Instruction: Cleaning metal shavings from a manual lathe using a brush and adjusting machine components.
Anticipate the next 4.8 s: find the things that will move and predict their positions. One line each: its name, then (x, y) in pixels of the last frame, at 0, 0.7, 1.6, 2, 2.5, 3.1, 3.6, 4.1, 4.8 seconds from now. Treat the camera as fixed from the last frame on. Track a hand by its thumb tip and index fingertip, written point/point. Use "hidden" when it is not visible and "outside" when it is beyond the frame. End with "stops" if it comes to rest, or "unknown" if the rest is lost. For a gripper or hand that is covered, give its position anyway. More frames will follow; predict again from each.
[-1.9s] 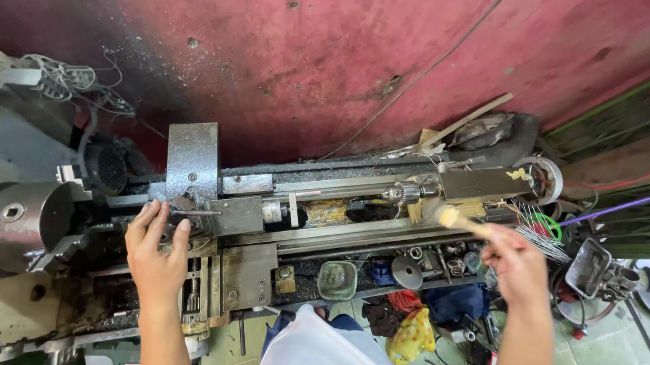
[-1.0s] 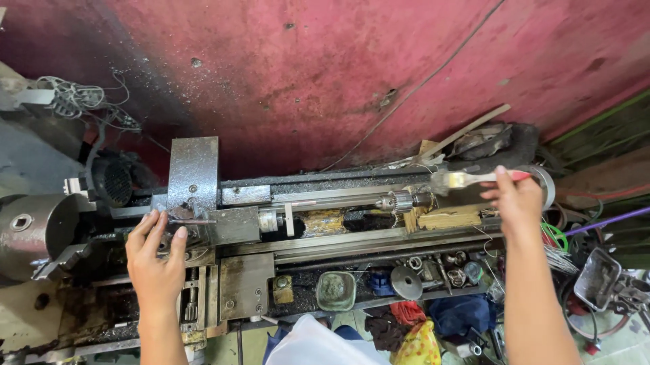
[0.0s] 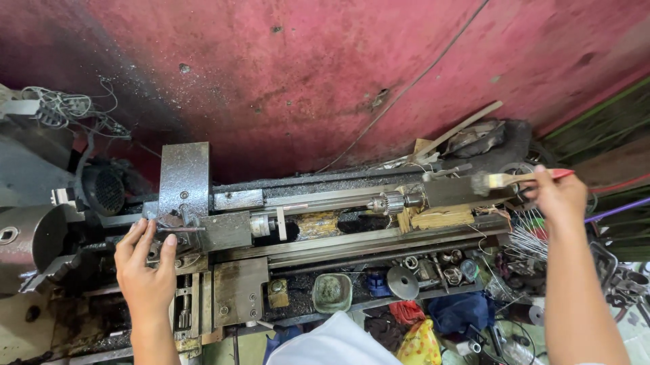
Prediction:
red-handled wooden paintbrush: (518, 178) (464, 178) (546, 185) (540, 180) (469, 189) (537, 197) (459, 138) (461, 169) (542, 188)
right hand: (539, 167)/(538, 173) (470, 177)/(478, 179) (569, 174)/(570, 181) (554, 170)/(563, 177) (479, 182)/(480, 187) (559, 189)/(560, 194) (478, 125)/(476, 134) (473, 155)/(473, 163) (554, 181)/(561, 184)

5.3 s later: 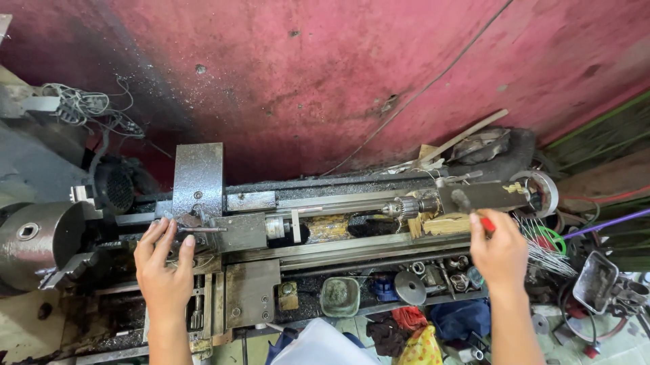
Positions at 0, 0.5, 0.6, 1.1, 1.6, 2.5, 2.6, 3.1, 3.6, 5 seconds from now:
red-handled wooden paintbrush: (473, 213) (452, 227) (451, 235) (463, 236) (452, 243) (397, 256) (394, 247) (314, 255) (319, 253) (397, 248)
right hand: (474, 220)/(479, 215) (454, 233)/(455, 231) (455, 244)/(456, 238) (467, 245)/(472, 238) (449, 257)/(456, 253) (398, 264)/(400, 257) (393, 255)/(395, 249) (315, 257)/(316, 255) (323, 251)/(323, 249) (393, 253)/(397, 249)

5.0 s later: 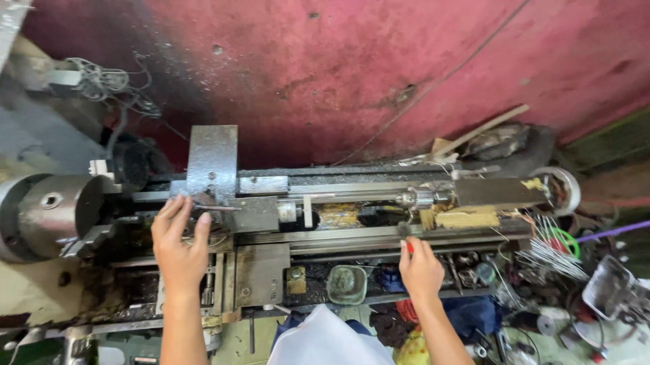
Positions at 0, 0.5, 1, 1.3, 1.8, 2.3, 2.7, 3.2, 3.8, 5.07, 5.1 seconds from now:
red-handled wooden paintbrush: (407, 239) (304, 249) (249, 259) (281, 248) (326, 243) (385, 243) (429, 239) (364, 244) (379, 242) (409, 221) (416, 221)
right hand: (403, 244)/(407, 240) (303, 254)/(304, 249) (251, 258)/(248, 258) (284, 259)/(282, 253) (333, 243)/(332, 240) (391, 244)/(392, 242) (429, 241)/(433, 238) (359, 249)/(362, 245) (385, 244)/(387, 242) (406, 223)/(411, 218) (412, 223)/(417, 218)

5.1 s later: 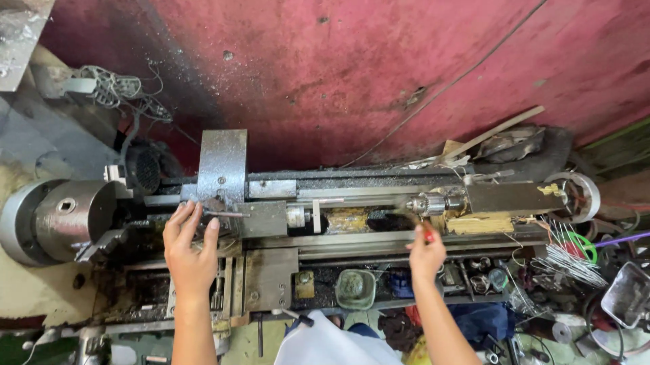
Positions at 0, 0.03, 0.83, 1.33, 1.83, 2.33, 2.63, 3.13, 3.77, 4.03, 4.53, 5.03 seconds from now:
red-handled wooden paintbrush: (420, 224) (428, 224) (283, 257) (300, 258) (281, 258) (309, 252) (275, 251) (313, 256) (318, 265) (332, 264) (283, 278) (300, 276)
right hand: (417, 227)/(423, 221) (423, 226)/(429, 221) (290, 255)/(288, 253) (304, 257)/(304, 256) (287, 256)/(286, 254) (315, 251)/(315, 248) (280, 250)/(279, 249) (321, 256)/(321, 253) (325, 264)/(324, 262) (338, 262)/(336, 260) (289, 278)/(288, 275) (306, 275)/(306, 271)

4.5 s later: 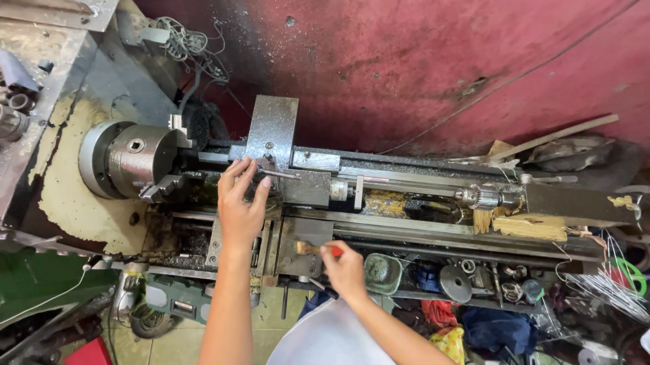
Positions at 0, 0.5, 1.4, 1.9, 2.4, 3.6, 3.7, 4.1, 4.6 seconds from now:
red-handled wooden paintbrush: (318, 250) (334, 251) (321, 264) (355, 271) (311, 263) (341, 274) (339, 274) (356, 249) (296, 246)
right hand: (324, 251)/(322, 248) (341, 251)/(340, 247) (327, 264)/(324, 261) (364, 271)/(361, 269) (314, 263)/(313, 261) (345, 273)/(342, 271) (344, 273)/(341, 272) (362, 258)/(361, 250) (298, 260)/(296, 254)

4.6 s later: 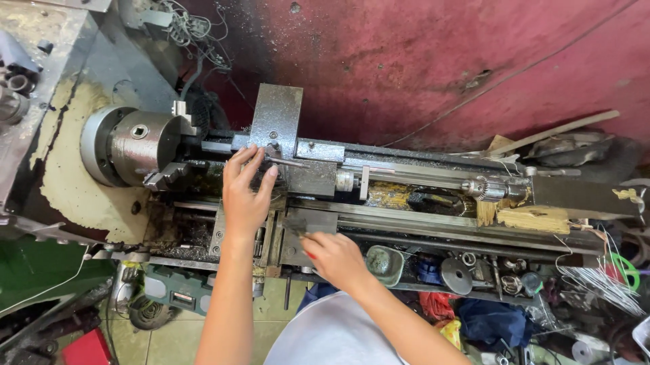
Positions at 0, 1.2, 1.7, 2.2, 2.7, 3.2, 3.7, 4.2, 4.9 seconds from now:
red-handled wooden paintbrush: (302, 236) (273, 252) (275, 246) (278, 255) (285, 271) (289, 230) (262, 229) (250, 227) (251, 231)
left hand: (276, 168)/(263, 150) (276, 167)/(264, 150) (276, 167)/(264, 149) (273, 169)/(264, 149) (272, 171)/(263, 150) (173, 187)/(156, 177) (161, 182)/(155, 177) (156, 180)/(153, 175) (154, 178)/(151, 175)
right hand: (304, 250)/(302, 244) (281, 268)/(277, 265) (280, 262)/(279, 257) (282, 269)/(282, 257) (292, 278)/(288, 267) (295, 244)/(290, 235) (265, 241)/(261, 234) (263, 245)/(250, 235) (256, 253)/(249, 247)

